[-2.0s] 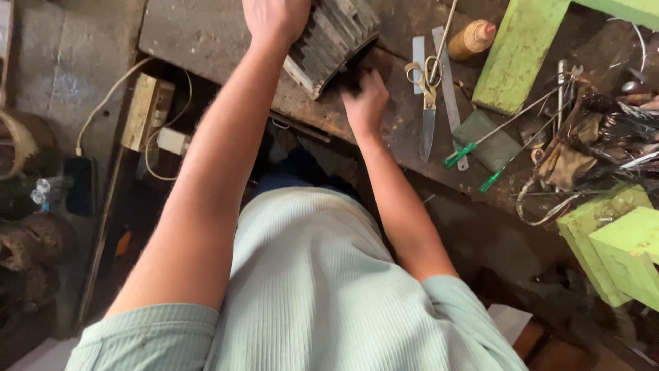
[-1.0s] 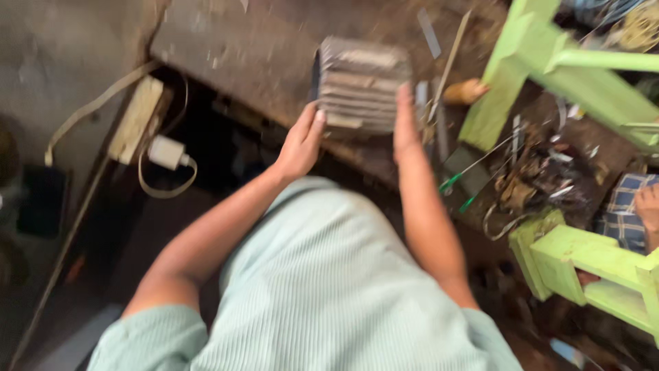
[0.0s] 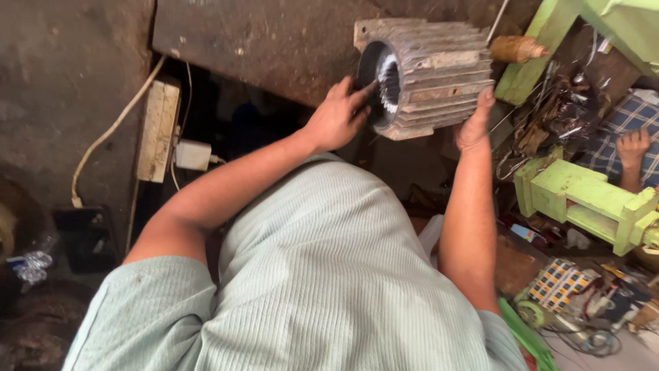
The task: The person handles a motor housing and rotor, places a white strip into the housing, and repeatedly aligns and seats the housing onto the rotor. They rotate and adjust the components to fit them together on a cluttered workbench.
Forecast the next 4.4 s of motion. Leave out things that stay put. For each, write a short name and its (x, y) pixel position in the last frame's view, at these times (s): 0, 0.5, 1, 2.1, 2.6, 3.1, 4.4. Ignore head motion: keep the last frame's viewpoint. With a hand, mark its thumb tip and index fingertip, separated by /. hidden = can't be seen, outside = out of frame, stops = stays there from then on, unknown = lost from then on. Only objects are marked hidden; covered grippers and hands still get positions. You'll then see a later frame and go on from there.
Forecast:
grey finned motor housing: (424, 77) (407, 69) (390, 63) (390, 60) (392, 67) (394, 74) (405, 47)
left hand: (365, 115)/(371, 84) (367, 87)/(364, 69) (395, 11)/(368, 10) (392, 26)/outside unknown
right hand: (495, 91)/(467, 70) (477, 75)/(448, 54) (419, 86)/(392, 63) (453, 99)/(466, 90) (432, 127)/(437, 116) (428, 124)/(441, 92) (432, 81)/(435, 55)

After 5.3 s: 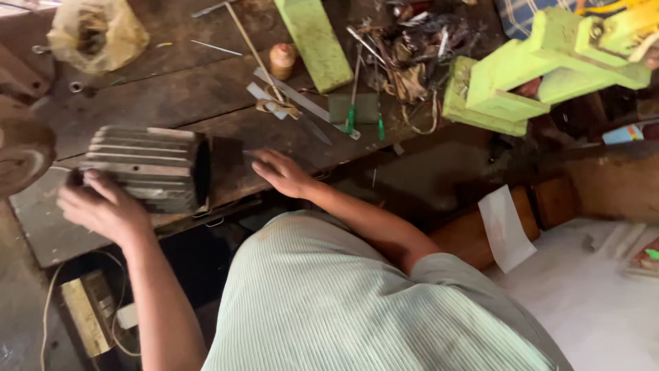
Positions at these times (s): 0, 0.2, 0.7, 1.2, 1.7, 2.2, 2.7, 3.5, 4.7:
grey finned motor housing: (146, 168) (149, 171) (145, 166) (153, 168) (155, 170) (152, 169) (143, 169) (155, 158) (160, 169)
left hand: (91, 174)/(79, 174) (165, 175)/(123, 162) (182, 186)/(156, 157) (181, 188)/(154, 158) (193, 176)/(158, 152) (161, 160)/(159, 152) (153, 162)/(157, 155) (113, 164)/(128, 161) (100, 177)/(117, 180)
right hand: (257, 165)/(249, 152) (294, 169)/(294, 151) (327, 154)/(329, 137) (315, 123)/(310, 105) (342, 120)/(314, 127) (368, 95)/(328, 99) (307, 128)/(280, 128) (283, 126)/(250, 130) (309, 138)/(298, 142)

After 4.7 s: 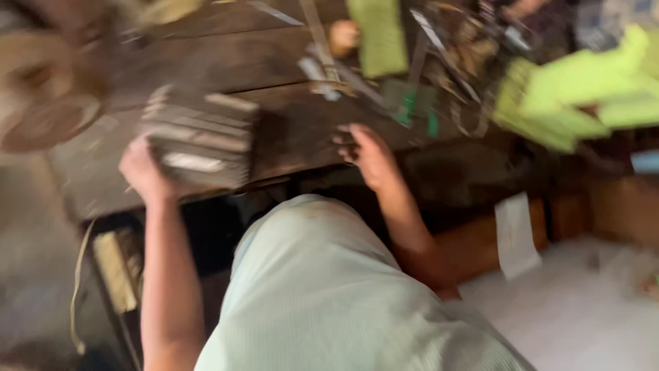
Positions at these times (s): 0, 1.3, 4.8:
grey finned motor housing: (201, 139) (187, 140) (200, 139)
left hand: (143, 140)/(157, 144) (124, 113)/(135, 119) unknown
right hand: (357, 129)/(344, 130) (345, 138)/(356, 141) (341, 140)/(352, 142)

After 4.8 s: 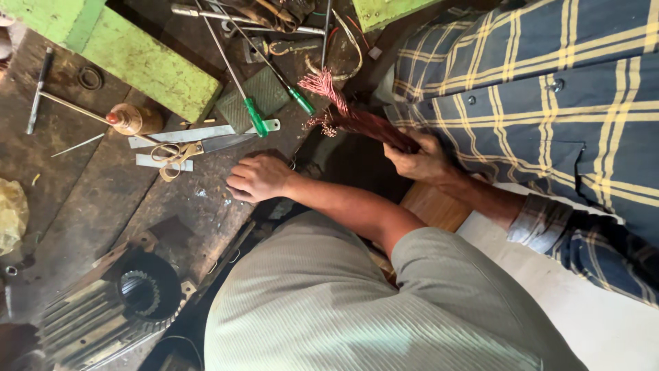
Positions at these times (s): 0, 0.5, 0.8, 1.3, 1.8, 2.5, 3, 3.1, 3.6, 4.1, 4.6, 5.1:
rusty motor end cover: hidden hidden (9, 366) outside (32, 338) (78, 347) (95, 354) (95, 356) (79, 347) (75, 354) (75, 359) (73, 363)
right hand: (230, 191)/(240, 184) (229, 190)/(239, 183) (230, 186)/(243, 182) (35, 302)/(44, 294) outside unknown

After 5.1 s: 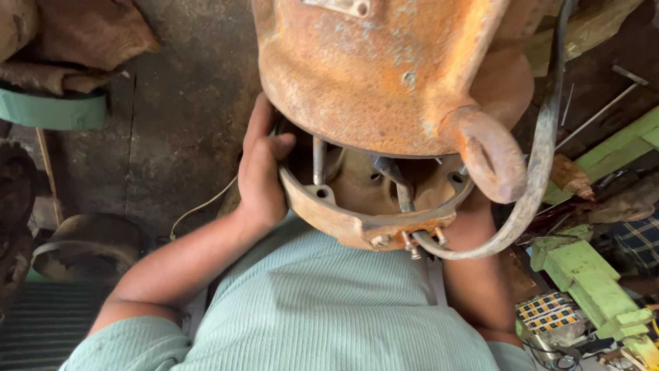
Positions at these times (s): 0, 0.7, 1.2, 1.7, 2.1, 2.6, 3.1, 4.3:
left hand: (281, 146)/(296, 86) (272, 154)/(285, 146) (284, 168)/(290, 154) (281, 159)/(288, 153) (280, 155)/(286, 151) (289, 157)/(290, 156) (286, 142)/(287, 150) (290, 151)/(291, 156)

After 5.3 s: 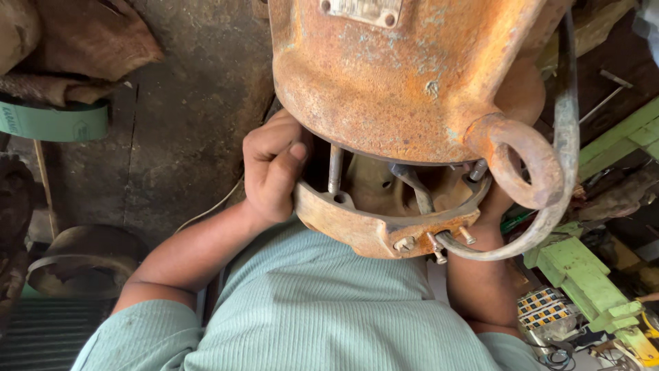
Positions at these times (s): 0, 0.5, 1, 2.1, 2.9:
rusty motor end cover: (389, 211) (380, 209) (396, 203) (327, 194) (325, 166)
left hand: (300, 152)/(292, 165) (295, 146)/(294, 158) (310, 156)/(297, 162) (254, 166)/(243, 169) (270, 173)/(264, 166)
right hand: (497, 137)/(500, 114) (472, 149)/(485, 132) (496, 141)/(481, 150) (412, 165)/(397, 169) (411, 131)/(395, 109)

